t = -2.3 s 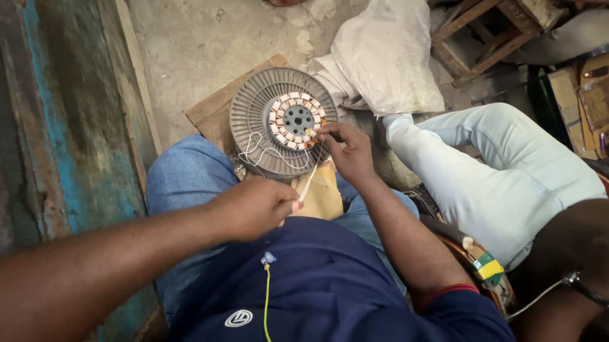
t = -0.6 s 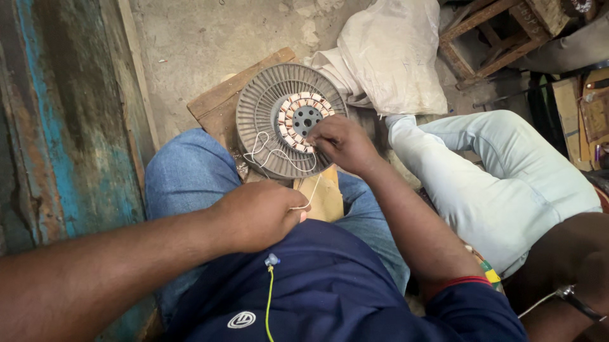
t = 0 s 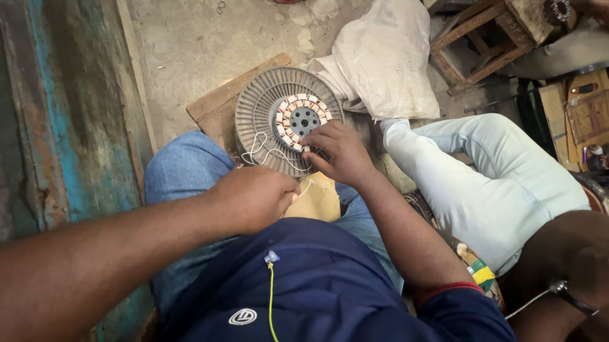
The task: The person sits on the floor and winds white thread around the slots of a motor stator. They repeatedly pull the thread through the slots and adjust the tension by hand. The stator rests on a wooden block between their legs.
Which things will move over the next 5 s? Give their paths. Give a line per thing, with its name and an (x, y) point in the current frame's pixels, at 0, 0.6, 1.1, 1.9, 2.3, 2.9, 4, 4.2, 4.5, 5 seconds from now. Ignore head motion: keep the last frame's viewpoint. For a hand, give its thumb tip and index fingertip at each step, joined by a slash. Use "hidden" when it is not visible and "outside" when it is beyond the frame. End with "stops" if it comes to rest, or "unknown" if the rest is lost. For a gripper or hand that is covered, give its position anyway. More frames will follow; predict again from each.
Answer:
white thread: (274, 153) (288, 163) (299, 169) (280, 154) (290, 166) (290, 171) (338, 183) (341, 186) (345, 189) (345, 189)
left hand: (293, 200)/(293, 198) (287, 190)/(295, 177) (277, 177)/(281, 175) (274, 181)/(278, 180) (272, 173)/(276, 174) (269, 164)/(276, 158) (294, 118)/(298, 99) (299, 123)/(308, 105) (299, 117)/(310, 101) (295, 111)/(309, 89)
right hand: (307, 156)/(305, 145) (310, 145)/(310, 138) (310, 148)/(308, 140) (321, 172)/(313, 158) (318, 170)/(315, 162) (329, 176)/(329, 172) (428, 300)/(429, 295) (424, 317)/(424, 312) (419, 325)/(419, 321) (418, 318)/(417, 311)

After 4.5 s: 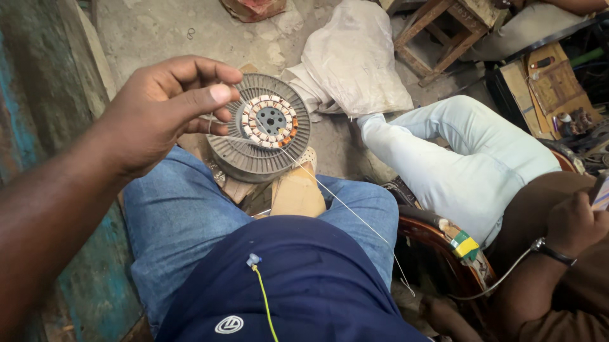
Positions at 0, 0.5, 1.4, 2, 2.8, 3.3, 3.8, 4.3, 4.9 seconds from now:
white thread: (309, 173) (307, 172) (242, 143) (231, 131) (249, 129) (246, 128) (246, 131) (242, 131) (241, 134)
left hand: (221, 91)/(236, 80) (217, 86)/(234, 70) (212, 85)/(231, 70) (209, 132)/(185, 81) (272, 184)/(292, 149) (276, 183)/(281, 143) (275, 191)/(281, 146) (272, 195)/(284, 150) (269, 188)/(281, 147)
right hand: (411, 303)/(411, 299) (407, 294)/(405, 288) (272, 150)/(271, 144) (272, 133)/(275, 128) (289, 130)/(292, 125) (287, 128)/(289, 124) (288, 131)/(290, 126) (282, 126)/(285, 122) (280, 128)/(284, 125)

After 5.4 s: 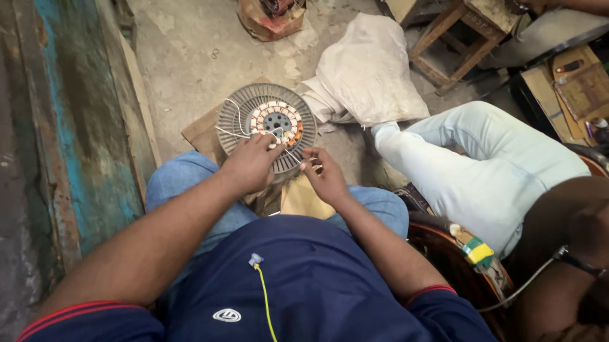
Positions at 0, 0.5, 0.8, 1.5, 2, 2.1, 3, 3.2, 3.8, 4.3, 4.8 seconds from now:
white thread: (243, 133) (291, 162) (324, 171) (329, 208) (355, 247) (352, 244) (341, 227) (336, 214) (335, 224) (335, 220) (335, 226)
left hand: (268, 172)/(285, 143) (267, 177)/(284, 146) (265, 183)/(280, 148) (267, 182)/(282, 148) (268, 175)/(285, 146) (268, 174)/(285, 144) (283, 160)/(283, 140) (281, 158)/(280, 138) (282, 155)/(279, 137) (280, 156)/(279, 131) (279, 141)/(279, 131)
right hand: (301, 162)/(305, 148) (304, 182)/(300, 177) (377, 197)/(371, 197) (376, 291)/(364, 295) outside outside/(387, 341) (313, 155)/(316, 142) (294, 151)/(295, 141) (291, 163)/(288, 159) (304, 138)/(297, 140) (300, 146)/(295, 149)

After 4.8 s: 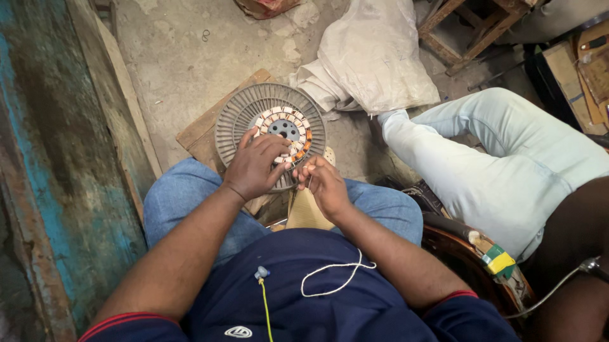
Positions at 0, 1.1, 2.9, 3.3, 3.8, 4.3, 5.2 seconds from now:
white thread: (356, 262) (350, 283) hidden (119, 152) (211, 128) (269, 186) (211, 154)
left hand: (289, 165)/(288, 153) (312, 179)/(296, 154) unknown
right hand: (312, 167)/(307, 171) (317, 203)/(309, 202) (336, 319)/(328, 240) (363, 247)/(351, 242) (435, 219)/(431, 208) (392, 221)/(390, 211) (302, 222)/(303, 217)

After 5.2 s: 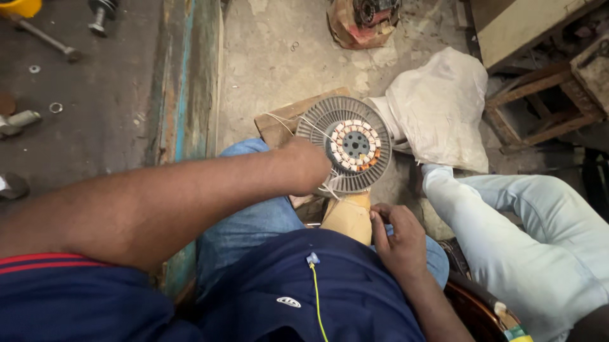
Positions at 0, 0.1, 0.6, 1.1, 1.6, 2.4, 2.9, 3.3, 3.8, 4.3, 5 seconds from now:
white thread: (319, 133) (317, 134) (310, 155) (311, 155) (308, 153) (331, 159) (323, 156) (307, 157) (315, 161) (317, 157) (315, 156)
left hand: (318, 188)/(318, 180) (325, 190)/(339, 178) (358, 218)/(350, 215) (357, 209)/(348, 206) (360, 202)/(348, 203) (364, 223)/(361, 224) (360, 222)/(359, 214) (350, 226)/(349, 216) stops
right hand: (372, 214)/(374, 210) (369, 216)/(371, 212) (367, 221)/(371, 216) (383, 213)/(383, 207) (391, 209)/(392, 205) (384, 194)/(383, 187) (375, 159)/(376, 155) (366, 161)/(366, 156) stops

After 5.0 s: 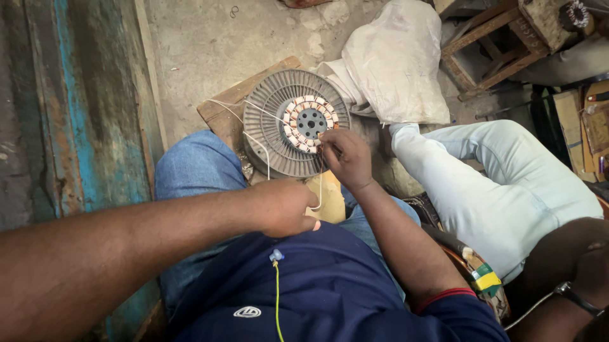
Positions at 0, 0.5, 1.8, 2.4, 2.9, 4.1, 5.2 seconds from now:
white thread: (264, 151) (260, 156) (252, 155) stops
left hand: (315, 228)/(314, 210) (304, 219)/(310, 218) (304, 232)/(294, 214) (303, 234)/(289, 216) (304, 234)/(290, 216) (304, 234)/(293, 217) (306, 236)/(296, 217)
right hand: (325, 143)/(325, 138) (332, 142)/(332, 140) (330, 152)/(326, 148) (327, 152)/(322, 147) (326, 154)/(322, 148) (321, 144)/(314, 141) (322, 169)/(322, 156)

